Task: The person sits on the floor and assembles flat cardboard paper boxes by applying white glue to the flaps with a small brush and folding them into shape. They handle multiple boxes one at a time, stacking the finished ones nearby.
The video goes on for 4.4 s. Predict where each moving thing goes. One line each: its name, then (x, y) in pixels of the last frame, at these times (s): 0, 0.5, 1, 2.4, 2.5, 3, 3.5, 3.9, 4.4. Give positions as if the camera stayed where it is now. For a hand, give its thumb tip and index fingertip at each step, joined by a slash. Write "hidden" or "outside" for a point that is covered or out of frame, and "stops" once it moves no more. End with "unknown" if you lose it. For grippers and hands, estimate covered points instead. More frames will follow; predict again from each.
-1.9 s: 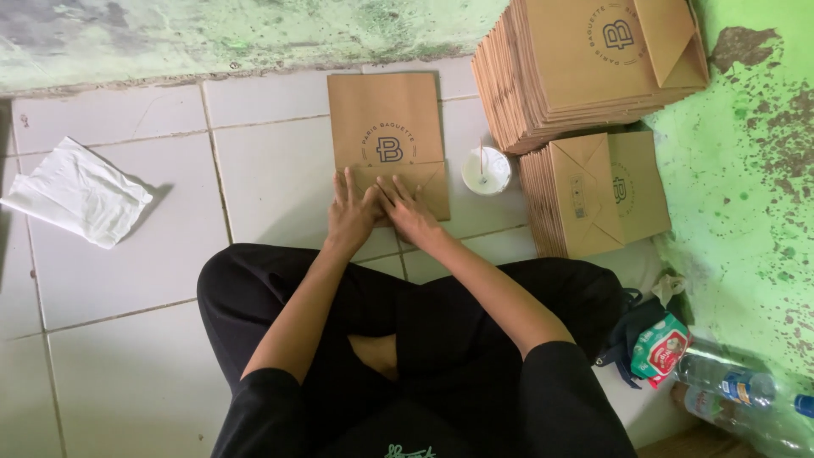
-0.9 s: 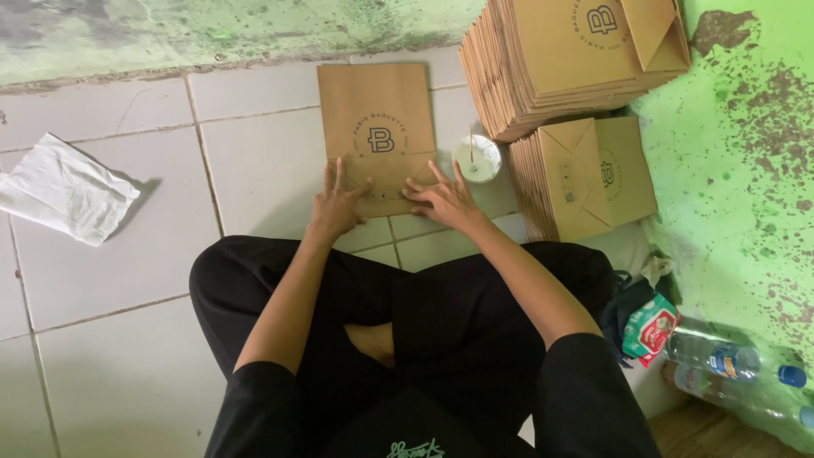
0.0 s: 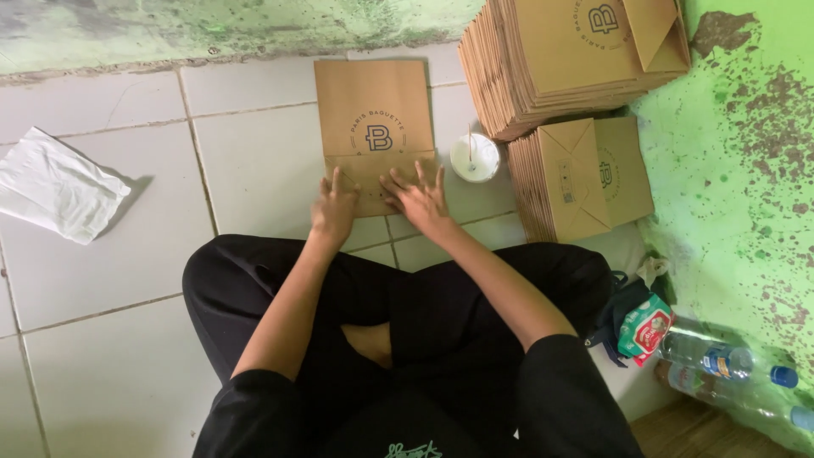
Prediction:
left hand: (347, 212)/(360, 190) (367, 205)/(356, 203) (383, 205)/(389, 191) (375, 212)/(373, 183) (376, 214)/(370, 183) (378, 213)/(367, 182) (381, 214)/(369, 186) (381, 215)/(368, 182) (368, 221)/(363, 191)
right hand: (384, 201)/(380, 178) (413, 213)/(408, 196) (400, 205)/(394, 188) (412, 224)/(388, 200) (413, 214)/(393, 187) (412, 203)/(397, 174) (411, 198)/(402, 175) (409, 202)/(394, 171) (404, 196)/(405, 180)

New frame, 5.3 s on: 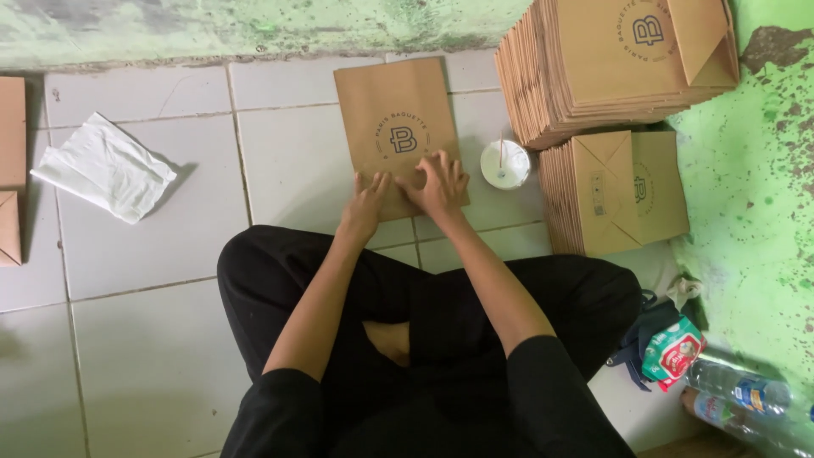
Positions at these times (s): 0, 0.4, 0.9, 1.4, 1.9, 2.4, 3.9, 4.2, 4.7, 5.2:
brown paper bag with logo: (401, 140) (402, 141) (400, 140) (400, 141) (403, 141) (416, 137) (642, 186) (650, 189) (642, 188) (642, 188)
brown paper bag with logo: (644, 33) (644, 33) (644, 33) (644, 33) (644, 33) (644, 33) (644, 33) (644, 33) (631, 49) (489, 103)
left hand: (368, 212)/(387, 174) (370, 219)/(394, 182) (377, 235)/(393, 187) (394, 219)/(395, 186) (417, 211)/(426, 182) (435, 207)/(428, 181) (616, 231)/(612, 183) (600, 223)/(609, 181) (573, 189)/(559, 158) (491, 163)/(488, 144)
right hand: (396, 179)/(420, 172) (400, 185)/(420, 172) (436, 180)/(417, 175) (464, 202)/(446, 193) (449, 194)/(462, 176) (432, 198)/(457, 177) (655, 225)/(661, 254) (700, 112)/(709, 104) (659, 93)/(655, 97) (501, 182)/(491, 191)

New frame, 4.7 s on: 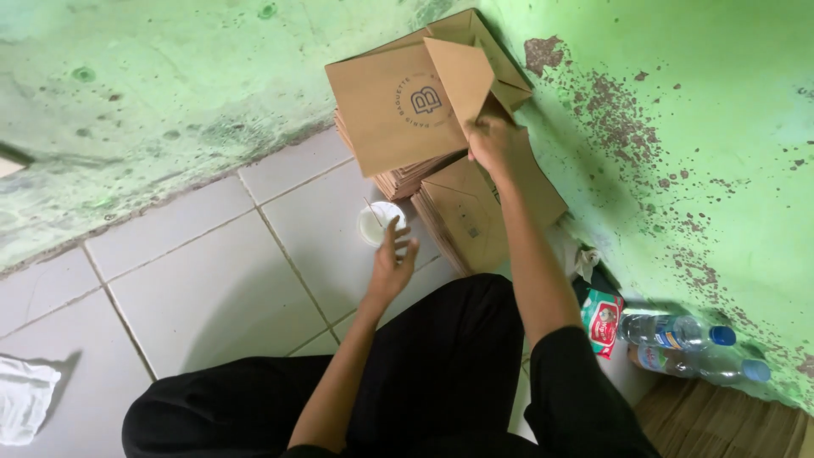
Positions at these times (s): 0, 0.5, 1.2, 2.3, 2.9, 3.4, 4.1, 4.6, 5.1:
brown paper bag with logo: (425, 99) (296, 212) (269, 263) (292, 258) (285, 260) (284, 261) (291, 253) stops
left hand: (418, 242)/(399, 216) (323, 260)/(318, 241) (243, 289)/(233, 301) (286, 302)/(265, 280) (241, 312)/(234, 283) (253, 308)/(230, 282) (341, 304)/(337, 301) (332, 313)/(331, 303) (353, 311)/(322, 314)
right hand: (463, 126)/(467, 127) (331, 278)/(330, 286) (321, 287)/(316, 287) (318, 297)/(309, 251) (344, 274)/(309, 251) (370, 231)/(370, 215) (371, 221)/(372, 206) (383, 222)/(383, 214) (384, 212)/(385, 207)

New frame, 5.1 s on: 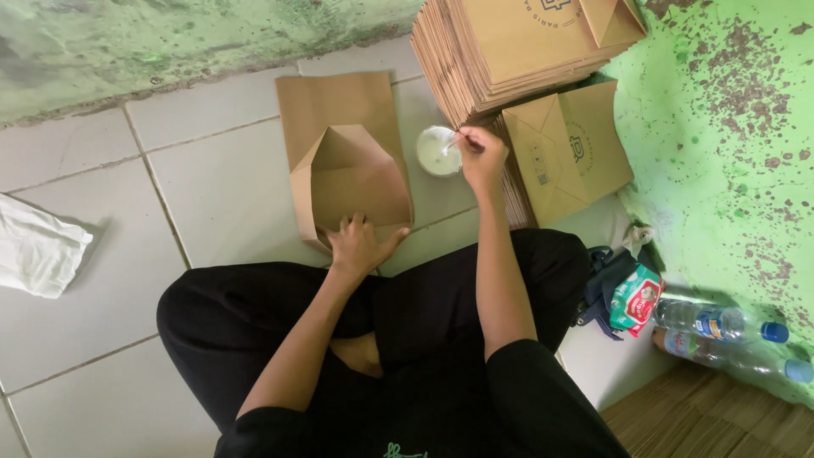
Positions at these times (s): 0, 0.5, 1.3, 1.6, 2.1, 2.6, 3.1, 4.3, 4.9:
small thin glue brush: (452, 144) (455, 138) (377, 155) (329, 187) (322, 198) (322, 191) (346, 169) (356, 171) (356, 199)
left hand: (406, 233)/(368, 233) (406, 234)/(370, 237) (404, 239)/(362, 232) (403, 252)/(360, 228) (406, 256)/(358, 225) (401, 254)/(358, 227) stops
right hand: (458, 135)/(459, 130) (463, 130)/(467, 125) (395, 137)/(399, 131) (328, 183)/(326, 176) (321, 195)/(317, 191) (325, 188)/(321, 183) (352, 161)/(350, 154) (355, 167)/(353, 174) (355, 197)/(354, 201)

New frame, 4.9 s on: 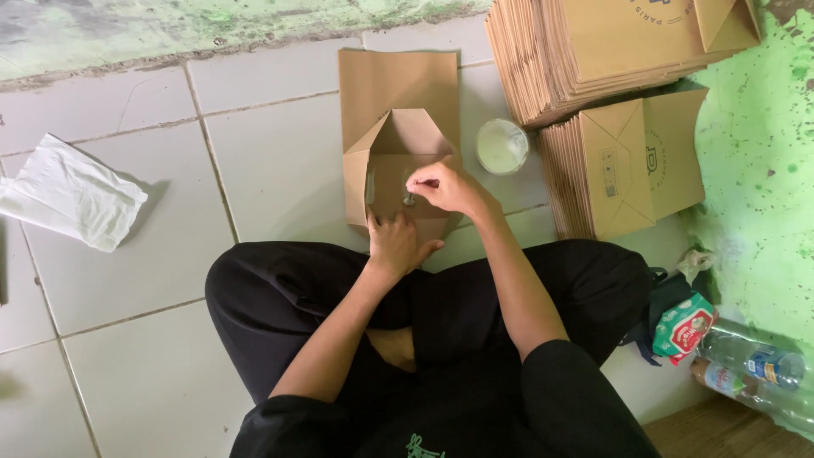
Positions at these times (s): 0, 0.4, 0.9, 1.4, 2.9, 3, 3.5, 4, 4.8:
small thin glue brush: (411, 192) (419, 184) (375, 183) (380, 169) (442, 174) (466, 147) (506, 150) (520, 140) (458, 178)
left hand: (443, 246)/(404, 227) (438, 249)/(407, 222) (443, 249)/(411, 220) (439, 250)/(410, 222) (453, 234)/(413, 222) (454, 234)/(412, 222) (453, 234)/(413, 225) (428, 267)/(415, 227) (439, 248)/(416, 232)
right hand: (410, 190)/(409, 193) (418, 178)/(414, 183) (376, 178)/(371, 177) (386, 164)/(381, 161) (445, 168)/(442, 171) (477, 141)/(477, 143) (512, 146)/(512, 142) (532, 132)/(537, 128) (463, 169)/(463, 166)

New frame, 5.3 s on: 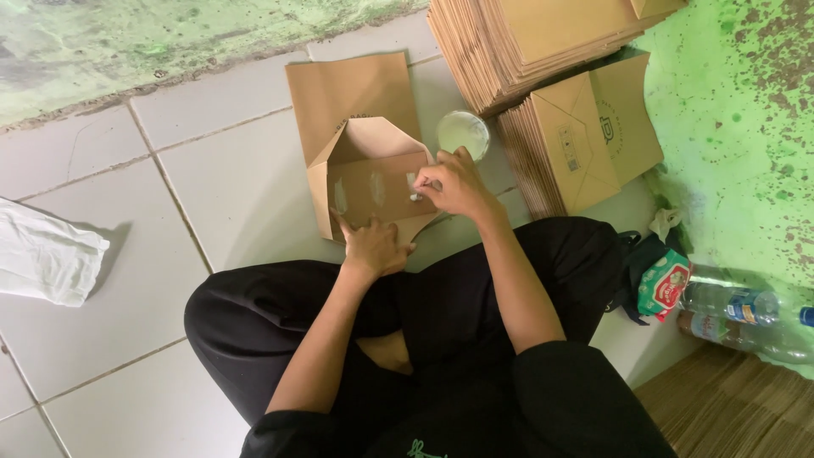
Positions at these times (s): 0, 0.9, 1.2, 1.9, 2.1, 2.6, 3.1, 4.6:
small thin glue brush: (418, 192) (383, 199) (387, 177) (414, 192) (441, 138) (475, 142) stops
left hand: (413, 244)/(394, 230) (412, 247)/(394, 228) (412, 247)/(393, 227) (413, 248)/(393, 229) (423, 247)/(389, 234) (411, 243)/(387, 233) (408, 245)/(390, 232) (345, 216)/(348, 181)
right hand: (418, 190)/(425, 192) (379, 200)/(388, 198) (386, 180)/(392, 182) (413, 187)/(419, 190) (456, 128)/(458, 126) (475, 134)/(486, 116) (408, 188)/(403, 175) (411, 230)/(409, 226)

